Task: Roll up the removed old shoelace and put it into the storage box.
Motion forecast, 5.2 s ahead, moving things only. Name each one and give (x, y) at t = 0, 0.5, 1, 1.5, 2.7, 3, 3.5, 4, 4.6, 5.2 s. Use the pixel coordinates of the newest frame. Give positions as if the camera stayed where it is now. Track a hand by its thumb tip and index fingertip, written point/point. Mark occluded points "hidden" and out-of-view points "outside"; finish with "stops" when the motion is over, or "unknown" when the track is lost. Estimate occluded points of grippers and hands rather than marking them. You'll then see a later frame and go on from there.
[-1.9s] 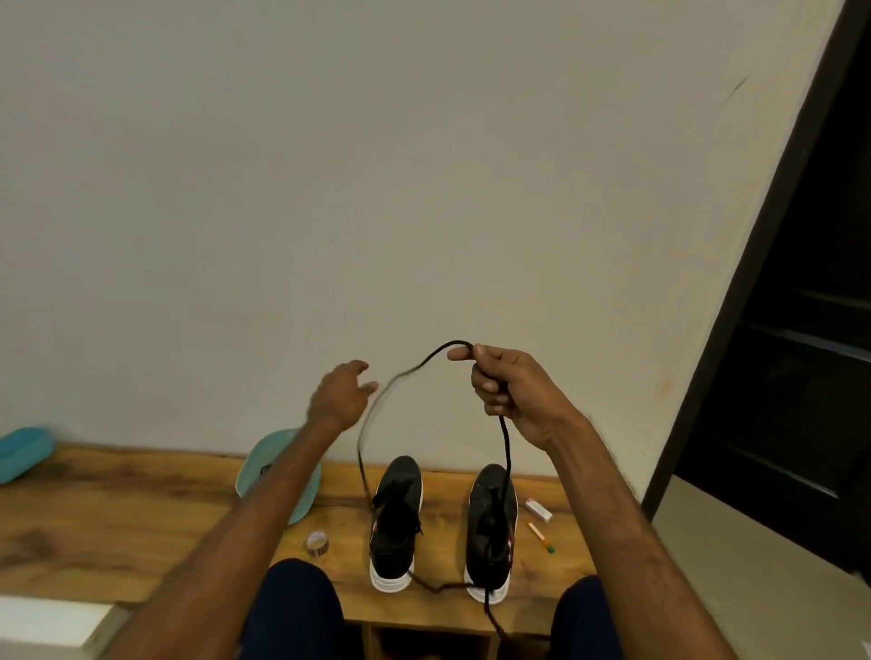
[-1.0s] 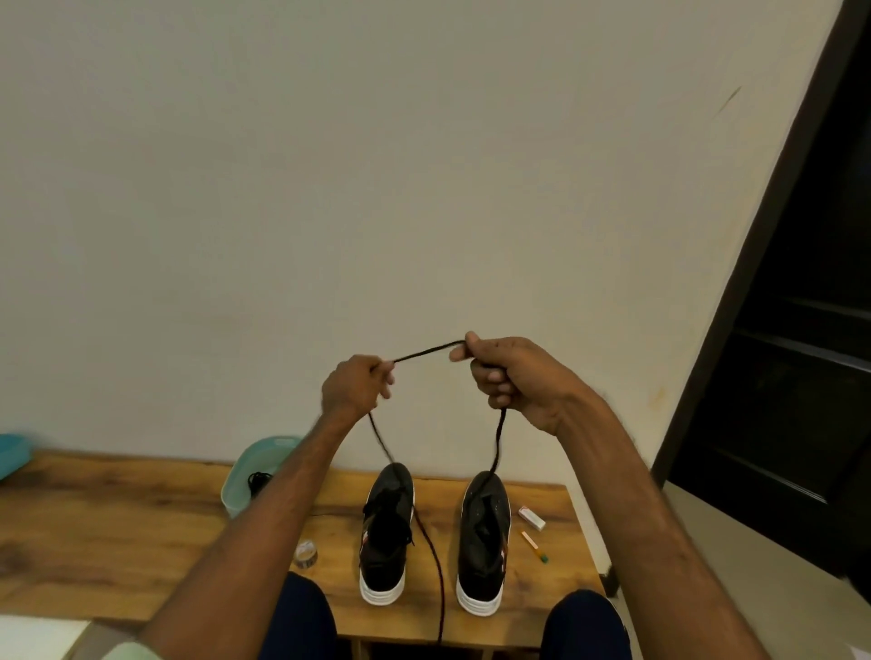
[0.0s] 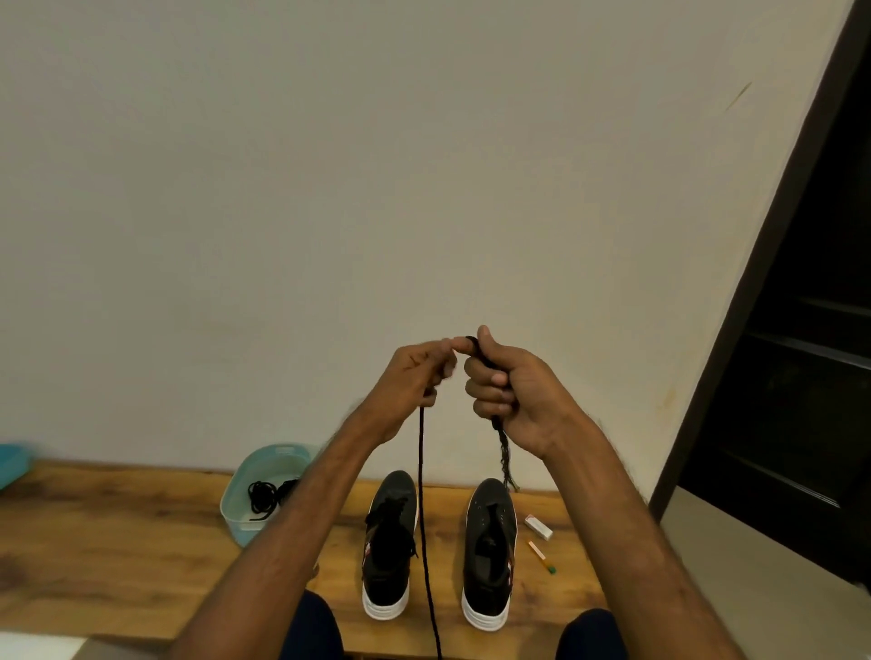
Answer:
black shoelace: (425, 408) (438, 435) (478, 345) (474, 374) (454, 441) (479, 375) (485, 388) (480, 399) (471, 473) (458, 452)
left hand: (449, 339)/(461, 373) (464, 365)/(476, 391) (465, 388)/(460, 421) (456, 382)/(458, 410) (446, 389)/(440, 412) (467, 425)/(459, 453) (464, 418)/(462, 448) (461, 424)/(460, 455) (454, 408)/(441, 441) (434, 482)/(445, 492)
right hand: (477, 332)/(447, 352) (503, 282)/(485, 321) (458, 341)/(455, 360) (489, 328)/(445, 387) (470, 376)/(421, 470) (499, 347)/(429, 364) (540, 343)/(429, 363) (528, 352)/(423, 374) (490, 395)/(409, 481) (429, 459)/(419, 451)

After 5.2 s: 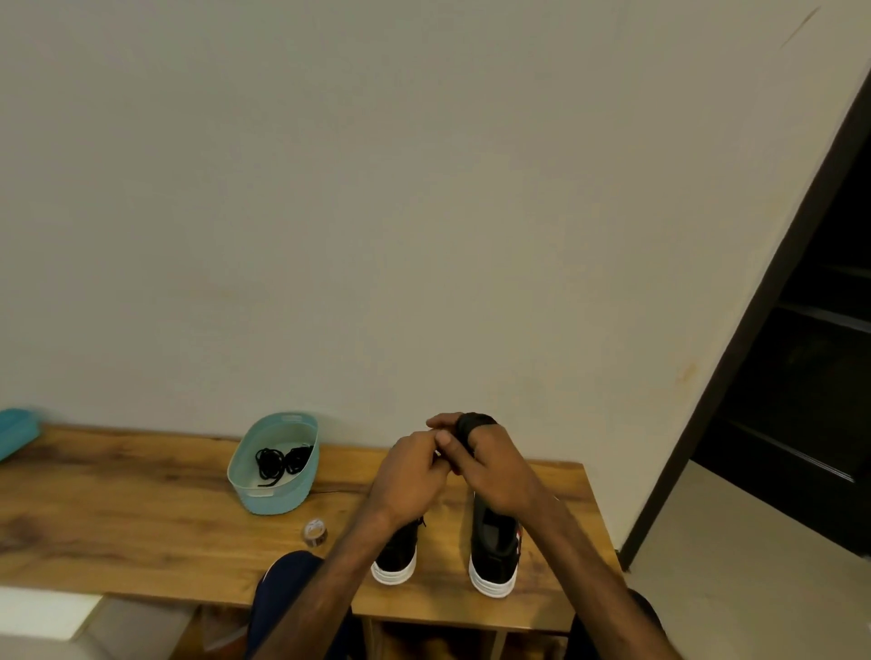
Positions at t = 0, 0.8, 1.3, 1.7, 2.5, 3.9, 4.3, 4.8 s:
black shoelace: (471, 425) (475, 447) (468, 471) (456, 462) (458, 473) (387, 476) (366, 488) (325, 473)
left hand: (444, 455)/(457, 465) (423, 449)/(437, 441) (452, 459)/(474, 471) (428, 456)/(444, 482) (434, 462)/(454, 476) (386, 461)/(409, 444) (345, 454)/(358, 471) (311, 440)/(333, 459)
right hand: (440, 432)/(429, 423) (457, 422)/(441, 447) (465, 420)/(464, 439) (454, 440)/(454, 457) (470, 442)/(446, 453) (393, 478)/(380, 438) (365, 503)/(381, 470) (328, 492)/(326, 478)

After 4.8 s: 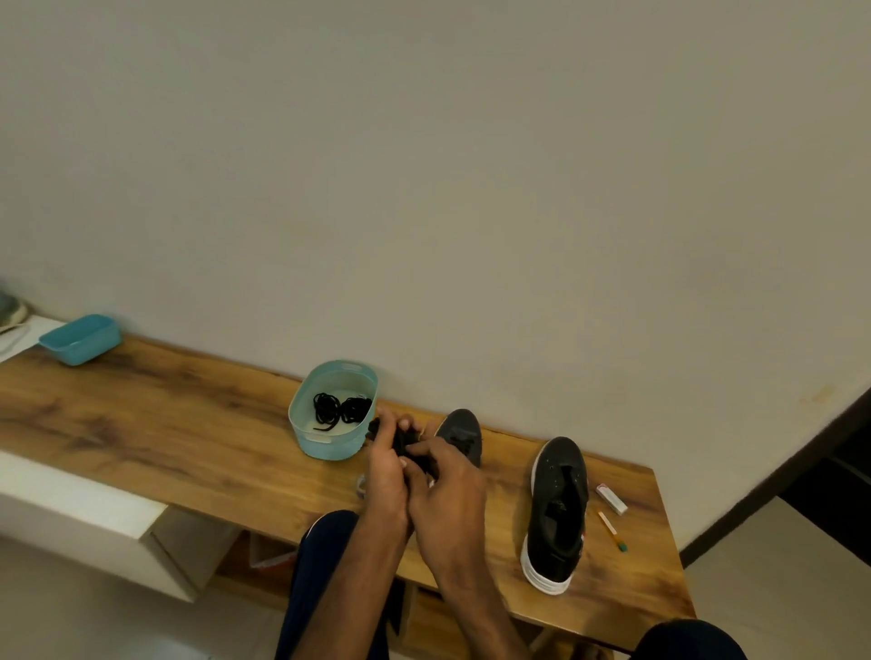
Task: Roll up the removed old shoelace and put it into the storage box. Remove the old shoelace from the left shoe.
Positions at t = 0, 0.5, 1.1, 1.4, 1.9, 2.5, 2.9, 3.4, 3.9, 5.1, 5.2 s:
black shoelace: (406, 444) (321, 416) (290, 377) (301, 389) (312, 433) (319, 440) stops
black sneaker with white sole: (459, 442) (459, 442) (459, 442) (459, 442) (459, 442) (459, 442) (459, 442) (459, 442) (456, 482) (477, 492) (475, 493)
black shoelace: (451, 448) (451, 448) (451, 448) (451, 448) (451, 448) (451, 448) (451, 448) (451, 448) (464, 466) (493, 453) (494, 453)
left hand: (388, 403)/(411, 428) (313, 390)/(338, 395) (248, 367)/(288, 370) (242, 387)/(264, 387) (292, 420)/(285, 422) (292, 418)/(283, 420) (289, 383)/(285, 380) (440, 437)/(435, 430) (447, 470)/(449, 450) (486, 484)/(466, 479) (475, 478)/(464, 477)
right hand: (402, 462)/(401, 446) (328, 432)/(328, 428) (291, 399)/(300, 398) (308, 410)/(313, 407) (323, 435)/(322, 434) (327, 439)/(321, 433) (341, 414)/(332, 409) (474, 449)/(470, 443) (490, 484)/(487, 483) (512, 427)/(502, 438) (519, 422)/(507, 434)

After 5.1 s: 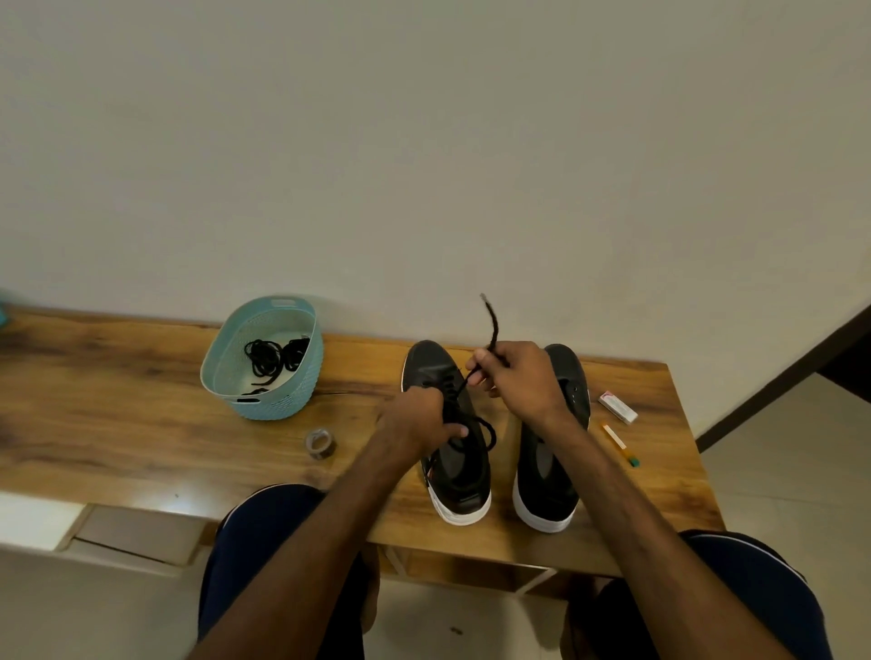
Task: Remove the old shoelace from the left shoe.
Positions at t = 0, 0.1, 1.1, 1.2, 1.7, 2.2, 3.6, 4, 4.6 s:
black shoelace: (463, 385) (463, 385) (407, 376) (405, 378) (452, 382) (457, 391) (442, 402) stops
left hand: (460, 422)/(435, 419) (446, 417)/(433, 417) (266, 309)/(302, 315) (258, 307)/(282, 310) (445, 434)/(432, 413) (450, 415)/(441, 406) (257, 310)/(277, 328) (392, 391)/(362, 392) (420, 403)/(425, 397)
right hand: (481, 350)/(470, 366) (490, 342)/(476, 359) (444, 410)/(446, 381) (446, 410)/(449, 391) (470, 353)/(461, 362) (464, 409)/(464, 394) (494, 345)/(491, 366) (468, 388)/(467, 388) (451, 411)/(445, 403)

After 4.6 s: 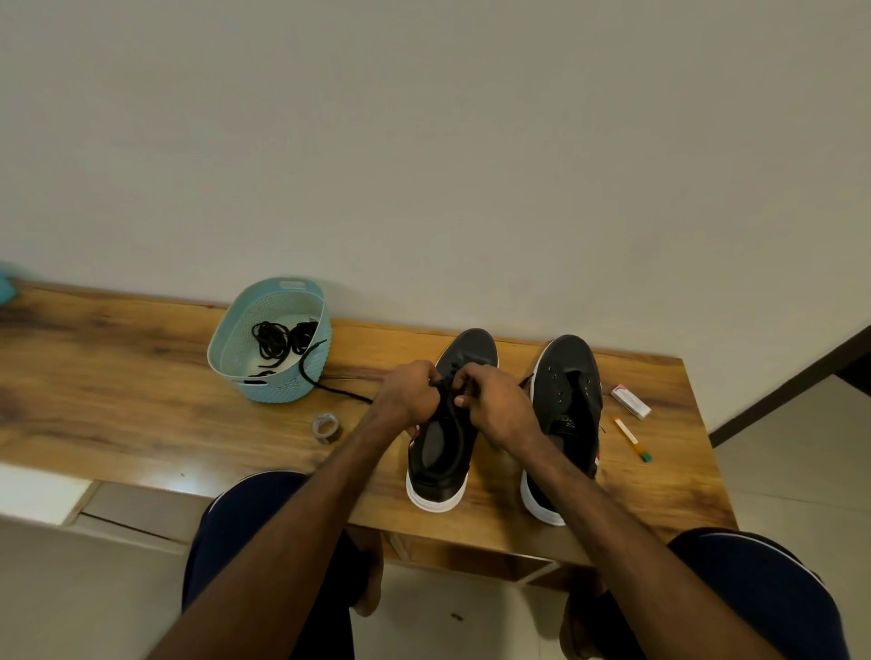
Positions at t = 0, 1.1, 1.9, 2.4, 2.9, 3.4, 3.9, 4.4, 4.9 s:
black sneaker with white sole: (448, 423) (449, 430) (432, 419) (436, 417) (437, 429) (438, 444) (451, 436) (456, 433) (459, 432)
black shoelace: (446, 385) (454, 385) (452, 392) (476, 390) (444, 386) (446, 391) (461, 386) (450, 395) (444, 389)
left hand: (430, 390)/(435, 384) (423, 385)/(415, 374) (408, 383)/(401, 379) (427, 384)/(432, 363) (421, 372)/(424, 378) (424, 383)/(423, 388) (451, 414)/(459, 394) (413, 360)/(417, 348) (384, 341)/(385, 342)
right hand: (461, 399)/(455, 390) (479, 379)/(466, 398) (478, 418)/(484, 437) (531, 359)/(538, 364) (462, 401)/(443, 386) (466, 417)/(452, 411) (479, 405)/(466, 403) (484, 401)/(473, 402) (492, 397)/(480, 403)

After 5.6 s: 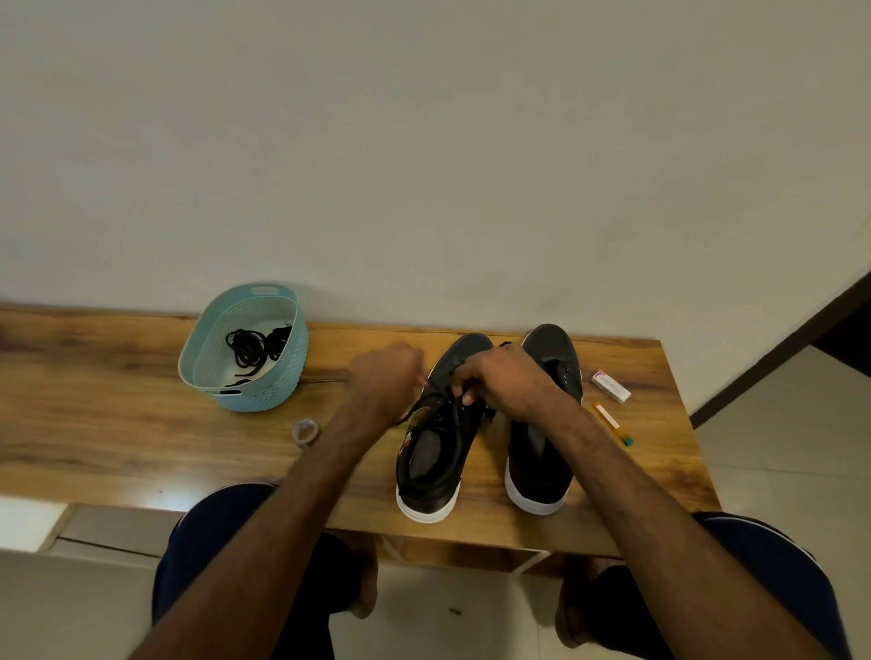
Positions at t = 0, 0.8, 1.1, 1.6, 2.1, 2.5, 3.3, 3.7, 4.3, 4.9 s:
black sneaker with white sole: (441, 429) (445, 428) (445, 426) (446, 427) (445, 426) (438, 427) (433, 415) stops
black shoelace: (430, 397) (454, 385) (458, 379) (455, 381) (454, 379) (451, 381) (459, 379) (467, 368) (486, 374) (456, 372)
left hand: (402, 365)/(400, 362) (426, 398)/(425, 376) (424, 401)/(424, 381) (424, 397)/(421, 383) (424, 397)/(420, 383) (416, 395)/(409, 378) (403, 389)/(394, 370) (398, 386)/(388, 369) (402, 384)/(392, 366) (430, 365)/(431, 361)
right hand: (473, 387)/(459, 396) (464, 388)/(460, 382) (475, 385)/(467, 386) (451, 374)/(463, 369) (460, 375)/(459, 379) (452, 369)/(451, 388) (488, 371)/(480, 395) (518, 356)/(510, 381) (562, 338)/(574, 354) (468, 382)/(440, 367)

